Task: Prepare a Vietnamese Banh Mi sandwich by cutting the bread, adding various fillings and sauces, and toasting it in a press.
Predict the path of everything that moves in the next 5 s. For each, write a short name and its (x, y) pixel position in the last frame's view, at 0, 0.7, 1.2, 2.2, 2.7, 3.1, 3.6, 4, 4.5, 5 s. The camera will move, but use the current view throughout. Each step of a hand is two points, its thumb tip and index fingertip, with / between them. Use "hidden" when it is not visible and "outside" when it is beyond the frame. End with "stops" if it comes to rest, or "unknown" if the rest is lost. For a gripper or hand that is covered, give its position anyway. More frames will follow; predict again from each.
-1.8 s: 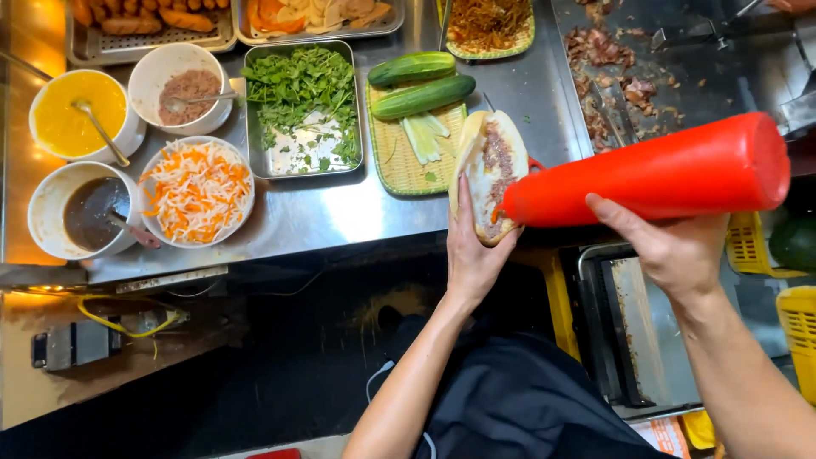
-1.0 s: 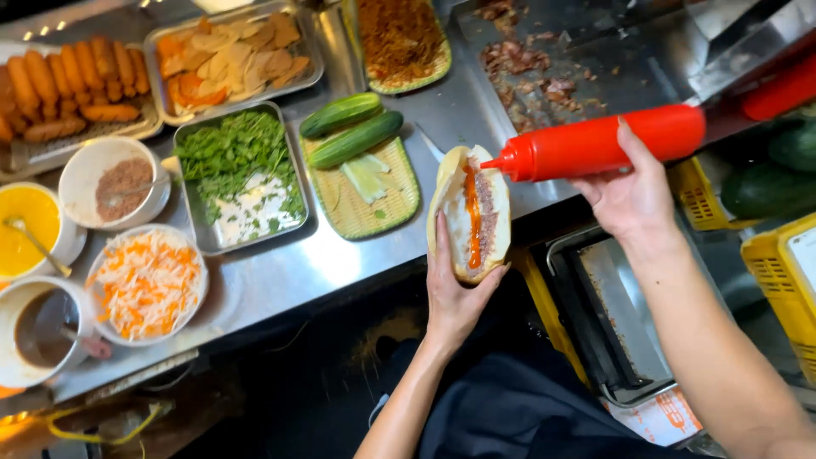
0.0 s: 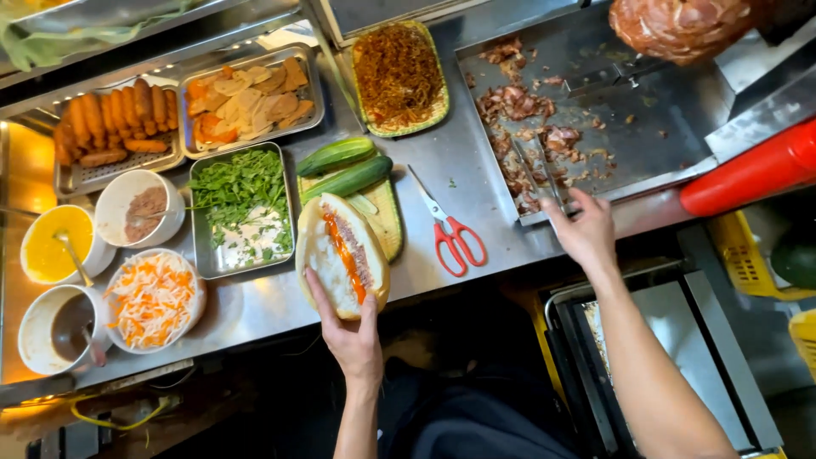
split baguette roll: (342, 255) (205, 358) (175, 345) (184, 278) (175, 300) (162, 299) (169, 306) (159, 321) (153, 336) (177, 302)
metal tongs: (541, 172) (275, 236) (231, 207) (201, 295) (175, 319) (178, 346) (175, 322) (184, 304) (216, 237) (205, 238)
bunch of chopped green herbs: hidden hidden (191, 200) (157, 297) (135, 317) (115, 334) (136, 331) (174, 322) (167, 338) (188, 303)
left hand: (371, 296)/(306, 270) (232, 384)/(179, 373) (205, 368)/(152, 350) (236, 302)/(151, 292) (229, 324)/(144, 319) (215, 326)/(136, 319) (189, 343)/(143, 323) (164, 355)/(135, 334) (164, 371)/(130, 351) (220, 316)/(150, 316)
right hand: (559, 200)/(577, 191) (306, 250)/(307, 219) (257, 220)/(255, 198) (242, 306)/(243, 271) (226, 332)/(225, 293) (231, 359)/(229, 318) (225, 335)/(221, 300) (231, 320)/(225, 283) (249, 245)/(237, 223) (239, 250)/(238, 225)

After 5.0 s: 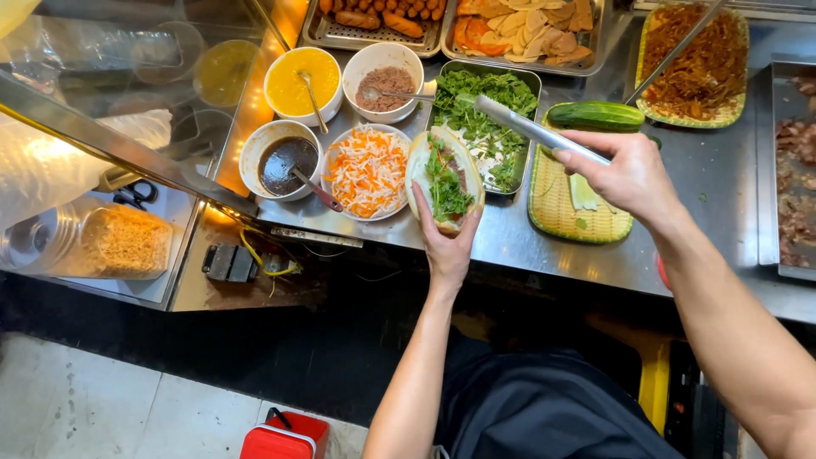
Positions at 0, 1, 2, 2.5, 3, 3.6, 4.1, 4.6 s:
split baguette roll: (445, 180) (484, 184) (538, 195) (533, 195) (532, 185) (527, 180) (518, 157) (487, 127)
metal tongs: (538, 131) (649, 190) (662, 217) (643, 243) (629, 180) (547, 111) (613, 25) (569, 86)
bunch of chopped green herbs: (445, 186) (485, 193) (537, 205) (534, 204) (523, 196) (520, 193) (514, 169) (487, 139)
pale cucumber strip: hidden (605, 173) (544, 171) (539, 174) (536, 156) (524, 156) (515, 137) (488, 109)
pale cucumber strip: hidden hidden (592, 179) (583, 177) (532, 195) (516, 194) (511, 174) (488, 142)
pinkish-brown pork slice: hidden hidden hidden hidden hidden hidden (602, 10) (519, 44)
left hand: (478, 212)/(412, 181) (516, 231)/(448, 186) (561, 245)/(501, 190) (557, 243)/(497, 190) (562, 248)/(490, 181) (502, 178)/(501, 163) (492, 160)/(501, 147) (458, 121)/(477, 109)
right hand: (560, 157)/(561, 133) (658, 221)/(678, 196) (664, 256)/(681, 232) (660, 278)/(661, 258) (633, 235)/(628, 221) (562, 160)/(539, 151) (609, 57)/(621, 36) (586, 109)/(584, 94)

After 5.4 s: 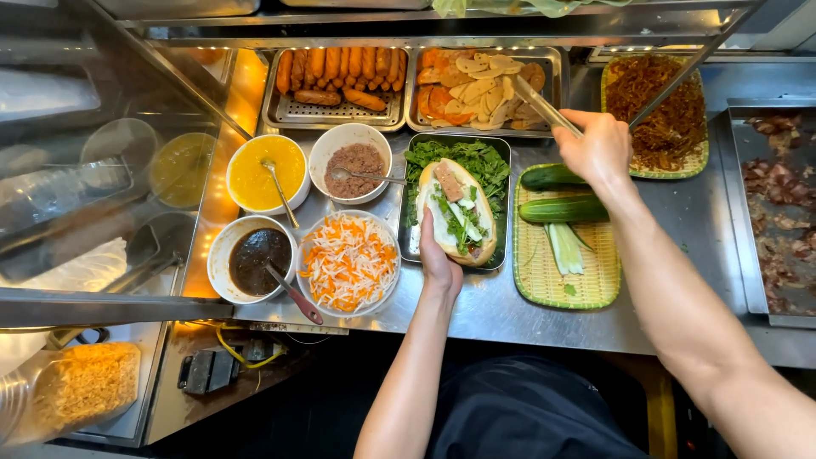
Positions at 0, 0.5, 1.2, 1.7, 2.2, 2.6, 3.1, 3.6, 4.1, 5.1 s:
split baguette roll: (456, 212) (459, 184) (450, 215) (453, 208) (456, 196) (456, 183) (458, 196) (448, 160) (363, 185) (484, 297)
metal tongs: (542, 105) (523, 202) (458, 106) (449, 114) (502, 175) (534, 187) (572, 126) (532, 214) (442, 155) (545, 192)
bunch of chopped green herbs: (460, 223) (469, 202) (454, 231) (457, 226) (461, 210) (462, 204) (464, 218) (450, 174) (376, 201) (480, 316)
pinkish-brown pork slice: (447, 180) (443, 151) (436, 183) (440, 177) (442, 164) (442, 151) (445, 164) (425, 132) (329, 158) (490, 260)
pale pork roll slice: (505, 69) (449, 180) (438, 210) (441, 205) (442, 190) (439, 173) (441, 186) (425, 151) (330, 186) (467, 280)
orange-edged ham slice: hidden hidden (428, 102) (428, 102) (433, 141) (449, 186) (451, 200) (438, 159) (340, 199) (461, 294)
brown meat slice: hidden hidden hidden hidden hidden hidden (537, 102) (464, 174) (367, 215) (458, 323)
left hand: (426, 211)/(442, 191) (424, 189)/(440, 168) (423, 219)/(437, 199) (429, 218)/(442, 202) (427, 204)/(442, 186) (426, 195)/(442, 173) (440, 212)/(451, 188) (446, 192)/(448, 157) (356, 234)/(355, 190) (446, 280)/(466, 261)
right hand: (558, 132)/(564, 112) (547, 225)/(546, 197) (478, 127)/(477, 106) (466, 138)/(464, 109) (525, 200)/(520, 176) (556, 220)/(558, 186) (585, 150)/(592, 129) (565, 250)/(564, 215) (468, 191)/(462, 153) (546, 230)/(564, 200)

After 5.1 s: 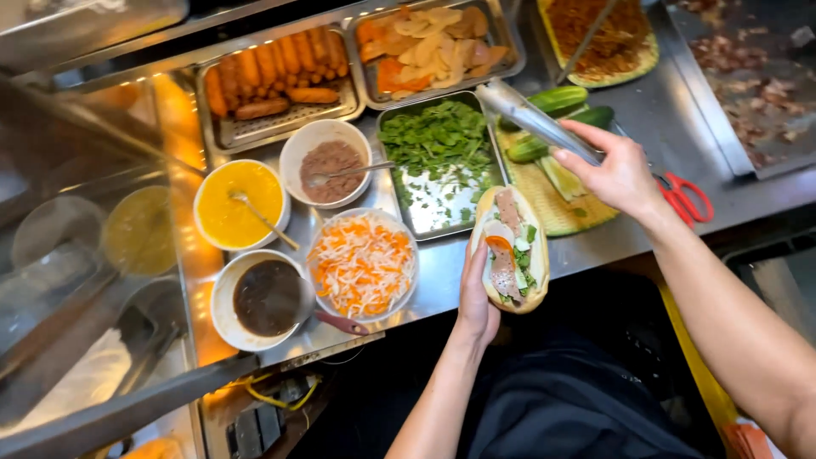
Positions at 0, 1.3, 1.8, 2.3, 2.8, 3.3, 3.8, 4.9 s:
split baguette roll: (509, 249) (653, 158) (653, 174) stops
metal tongs: (541, 124) (693, 158) (352, 131) (316, 118) (351, 120) (673, 167) (796, 154) (765, 134)
red-handled scissors: (666, 185) (666, 185) (666, 185) (676, 191) (704, 216) (744, 200) outside outside
bunch of chopped green herbs: (522, 265) hidden (664, 185) (664, 185) (664, 185) hidden hidden hidden
pinkish-brown pork slice: (507, 209) (658, 137) (654, 142) (654, 142) (654, 142) hidden hidden hidden
pale pork roll slice: (498, 235) hidden (643, 163) (643, 163) hidden hidden hidden hidden
orange-edged ham slice: (500, 250) hidden (645, 175) stops
brown meat slice: (505, 279) hidden (655, 198) (655, 198) (655, 198) hidden hidden hidden
small sausage: (312, 96) (312, 96) (312, 96) (312, 96) (359, 72) (729, 106) outside outside
left hand: (480, 242)/(488, 217) (700, 165)/(687, 160) (355, 118)/(365, 136) (313, 112)/(304, 119) (355, 104)/(363, 121) (680, 160)/(675, 184) (806, 150)/(784, 178) (774, 129)/(759, 156)
right hand: (555, 160)/(561, 126) (729, 198)/(722, 168) (678, 223)/(683, 181) (665, 229)/(692, 201) (698, 234)/(708, 223) (763, 208)/(714, 212) outside/(809, 203) outside/(796, 184)

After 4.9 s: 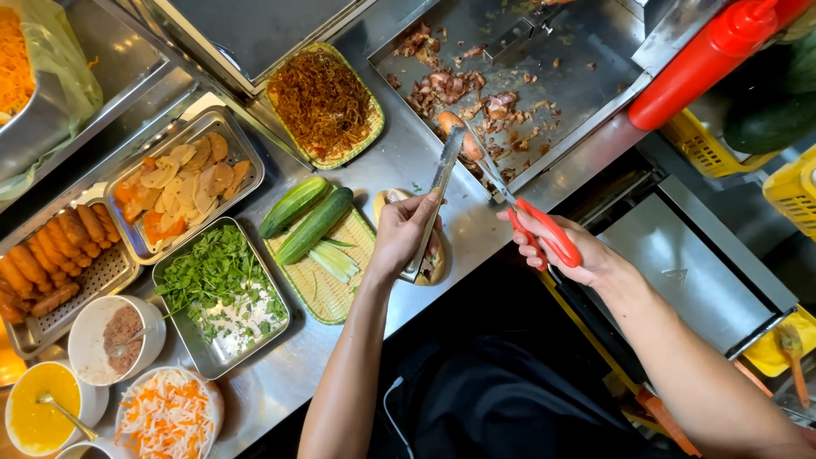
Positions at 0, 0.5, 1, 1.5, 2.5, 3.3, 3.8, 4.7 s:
metal tongs: (435, 198) (429, 198) (432, 204) (438, 185) (452, 188) (462, 198) (471, 209) (465, 158)
red-handled scissors: (516, 204) (510, 203) (509, 201) (513, 191) (514, 180) (510, 173) (518, 166) (522, 119)
small sausage: (459, 135) (455, 137) (461, 144) (465, 133) (475, 131) (475, 136) (491, 152) (489, 132)
left hand: (435, 195)/(445, 215) (429, 195)/(440, 212) (434, 201)/(444, 218) (440, 186)/(447, 209) (450, 188)/(462, 190) (463, 196)/(475, 212) (472, 206)/(481, 226) (463, 178)/(462, 176)
right hand: (526, 213)/(501, 218) (521, 220)/(499, 220) (517, 221)/(497, 219) (521, 200)/(498, 211) (518, 200)/(497, 206) (512, 197)/(493, 207) (519, 189)/(500, 203) (486, 201)/(479, 192)

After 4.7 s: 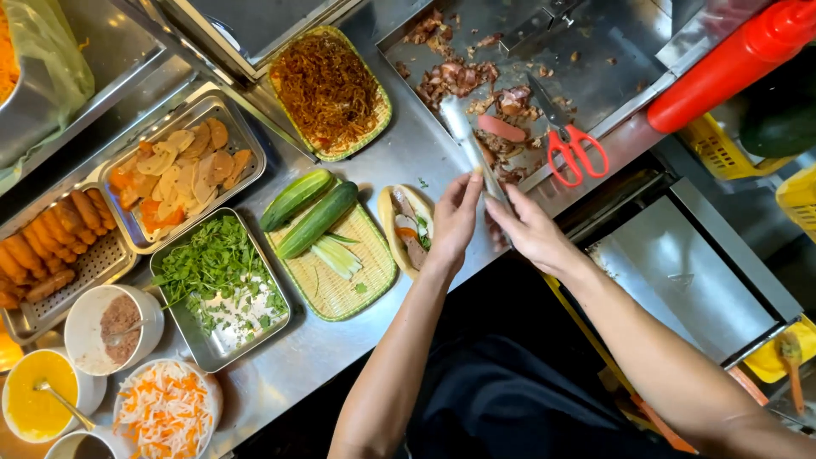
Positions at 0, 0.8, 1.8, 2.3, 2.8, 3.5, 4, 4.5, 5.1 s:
split baguette roll: (411, 229) (418, 222) (404, 185) (404, 178) (433, 167) (404, 175) (406, 164) (401, 151) (419, 177)
metal tongs: (474, 156) (553, 138) (525, 128) (508, 109) (483, 166) (479, 114) (479, 122) (473, 189) (475, 113)
pinkish-brown pork slice: (404, 204) (410, 194) (383, 151) (382, 146) hidden hidden hidden hidden hidden
orange-edged ham slice: (407, 233) (411, 221) (395, 186) (396, 181) (426, 167) hidden hidden hidden hidden
brown meat slice: (416, 255) hidden (415, 208) (415, 201) (444, 190) (420, 200) (422, 185) hidden hidden
small sausage: (501, 129) (498, 121) (413, 178) (413, 172) (452, 167) (416, 169) (417, 155) (414, 139) (437, 164)
clump of grilled pork pieces: hidden hidden (458, 81) (458, 81) (418, 132) (394, 171) (395, 157) (386, 142) (403, 155)
clump of grilled pork pieces: hidden hidden hidden hidden hidden (435, 86) (431, 94) (404, 164) (432, 193)
left hand: (472, 177)/(470, 174) (428, 232)/(393, 207) (403, 224)/(363, 176) (405, 214)/(362, 171) (433, 203)/(392, 155) (408, 211)/(364, 169) (412, 193)/(368, 157) (410, 181)/(359, 147) (424, 216)/(374, 164)
right hand: (495, 202)/(487, 190) (571, 164)/(571, 134) (531, 161)/(545, 126) (521, 135)/(524, 108) (502, 193)/(504, 160) (491, 136)/(498, 111) (494, 152)/(497, 122) (500, 217)/(495, 176) (495, 163)/(483, 149)

